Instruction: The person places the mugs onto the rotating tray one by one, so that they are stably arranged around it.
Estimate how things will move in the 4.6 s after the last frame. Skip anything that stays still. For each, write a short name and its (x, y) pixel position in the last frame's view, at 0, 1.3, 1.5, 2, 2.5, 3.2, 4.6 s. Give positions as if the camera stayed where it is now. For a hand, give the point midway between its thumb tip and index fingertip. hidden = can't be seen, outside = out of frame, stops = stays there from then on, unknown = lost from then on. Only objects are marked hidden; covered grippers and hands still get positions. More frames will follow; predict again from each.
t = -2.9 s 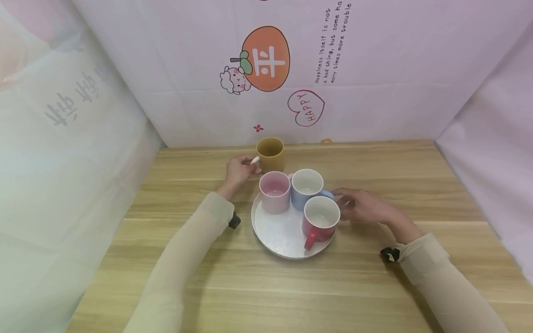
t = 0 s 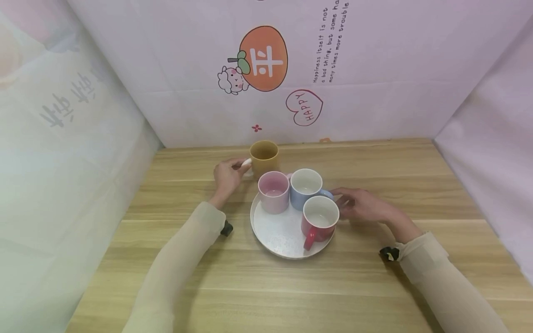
yellow mug with white handle: (264, 158) (251, 161) (249, 163) (242, 168) (240, 173) (240, 185) (271, 210)
left hand: (254, 163) (240, 166) (237, 167) (230, 173) (225, 180) (224, 190) (252, 212)

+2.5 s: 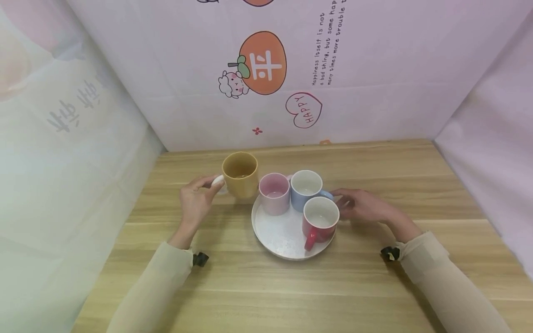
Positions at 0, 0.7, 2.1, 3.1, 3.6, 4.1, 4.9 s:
yellow mug with white handle: (241, 175) (241, 186) (271, 211) (283, 222) (280, 222) (280, 225) (284, 222)
left hand: (226, 181) (225, 192) (253, 213) (268, 221) (265, 222) (264, 223) (268, 228)

